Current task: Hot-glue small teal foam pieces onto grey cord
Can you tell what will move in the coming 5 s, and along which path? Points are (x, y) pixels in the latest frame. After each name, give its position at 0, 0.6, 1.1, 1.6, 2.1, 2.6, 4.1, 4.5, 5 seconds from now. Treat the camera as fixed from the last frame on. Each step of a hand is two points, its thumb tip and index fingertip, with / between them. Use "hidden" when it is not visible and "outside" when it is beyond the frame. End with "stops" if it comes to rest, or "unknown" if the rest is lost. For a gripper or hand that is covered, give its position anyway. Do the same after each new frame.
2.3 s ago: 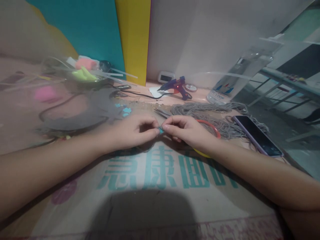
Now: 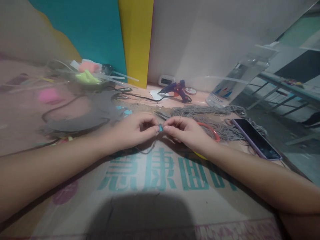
left hand: (160, 129)/(158, 133) (162, 128)/(158, 132) (161, 128)/(158, 132) (161, 128)/(157, 133) (161, 125)/(159, 127) (160, 125)/(158, 128) (161, 122)/(157, 128) (161, 125)/(157, 131) (161, 126)/(160, 125)
right hand: (162, 127)/(163, 130) (165, 122)/(165, 129) (162, 128)/(163, 129) (163, 125)/(165, 129) (164, 123)/(166, 127) (165, 122)/(166, 126) (168, 117)/(169, 125) (164, 123)/(165, 125) (163, 125)/(165, 129)

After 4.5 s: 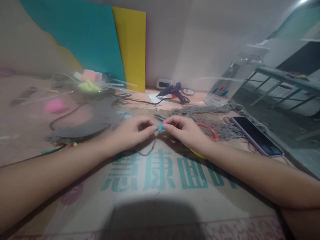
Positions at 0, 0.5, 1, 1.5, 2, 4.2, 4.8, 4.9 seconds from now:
small teal foam piece: (160, 127) (160, 128) (159, 129) (164, 119) (159, 126) (154, 118) stops
blue hot glue gun: (174, 91) (174, 91) (174, 91) (174, 91) (174, 91) (195, 83) (187, 123) (188, 123)
left hand: (159, 127)/(155, 133) (158, 128)/(158, 127) (151, 117)/(155, 117) (152, 122)/(152, 121) (158, 125)/(155, 129) (153, 117)/(147, 124) stops
right hand: (162, 125)/(162, 127) (161, 127)/(163, 130) (161, 128)/(163, 131) (166, 118)/(168, 123) (161, 125)/(164, 128) (186, 89)/(186, 100) (178, 128)/(180, 129) (177, 128)/(182, 130)

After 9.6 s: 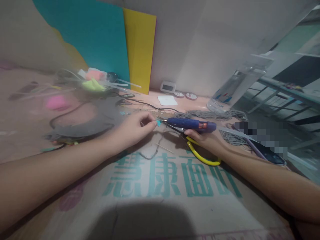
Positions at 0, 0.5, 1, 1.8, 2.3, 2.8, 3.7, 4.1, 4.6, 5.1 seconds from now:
small teal foam piece: (158, 123) (159, 124) (159, 123) (158, 121) (160, 122) (158, 119) (157, 116) (160, 122) (158, 132) (158, 133)
blue hot glue gun: (193, 125) (192, 126) (193, 126) (205, 112) (201, 90) (192, 92) (181, 95) stops
short grey cord: (158, 147) (158, 147) (158, 147) (158, 147) (158, 147) (158, 147) (158, 147) (151, 159) (168, 153) (170, 157)
wooden toothpick: (164, 149) (164, 149) (164, 149) (164, 149) (164, 149) (164, 149) (164, 150) (170, 157) (179, 168) (179, 168)
left hand: (157, 123)/(154, 128) (157, 124)/(153, 129) (157, 123)/(154, 128) (157, 121)/(152, 127) (158, 122)/(153, 128) (157, 119)/(151, 125) (155, 117)/(150, 122) (158, 122)/(156, 127) (156, 132)/(151, 136) (153, 128)/(154, 128)
right hand: (181, 130)/(188, 132) (180, 131)/(189, 133) (182, 132)/(187, 133) (201, 112)/(190, 121) (200, 93)/(199, 98) unknown

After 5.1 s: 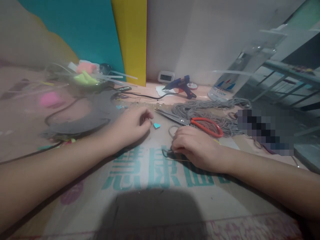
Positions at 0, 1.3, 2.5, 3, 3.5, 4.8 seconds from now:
short grey cord: (169, 149) (168, 138) (169, 133) stops
left hand: (151, 121)/(152, 120) (168, 142)/(162, 138) (170, 137)/(166, 144) (171, 142)/(166, 146) (170, 145)/(165, 145) (154, 125)/(155, 122)
right hand: (174, 148)/(173, 152) (171, 140)/(168, 138) (172, 141)/(171, 139) (172, 142)/(171, 140) (173, 141)/(172, 141) (175, 135)/(173, 137)

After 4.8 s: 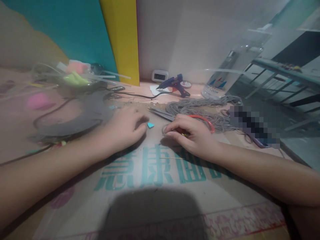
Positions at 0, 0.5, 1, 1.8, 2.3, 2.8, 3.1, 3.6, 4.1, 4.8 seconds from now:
small teal foam piece: (150, 125) hidden hidden (151, 126) (151, 125) (157, 127) (160, 135) (160, 133) (159, 141) (159, 143)
left hand: (147, 124)/(149, 121) (164, 138)/(160, 145) (165, 141)/(159, 142) (150, 126)/(148, 124) (151, 126)/(150, 124) (156, 128)/(152, 132) (158, 136)/(154, 140) (157, 135)/(153, 141) (155, 142)/(152, 147) (155, 143)/(153, 148)
right hand: (167, 133)/(166, 135) (166, 138)/(164, 138) (165, 140)/(165, 139) (166, 134)/(165, 135) (166, 135)/(165, 136) (169, 135)/(165, 137) (170, 134)/(165, 136) (170, 134)/(165, 137) (169, 140)/(163, 145) (166, 139)/(163, 144)

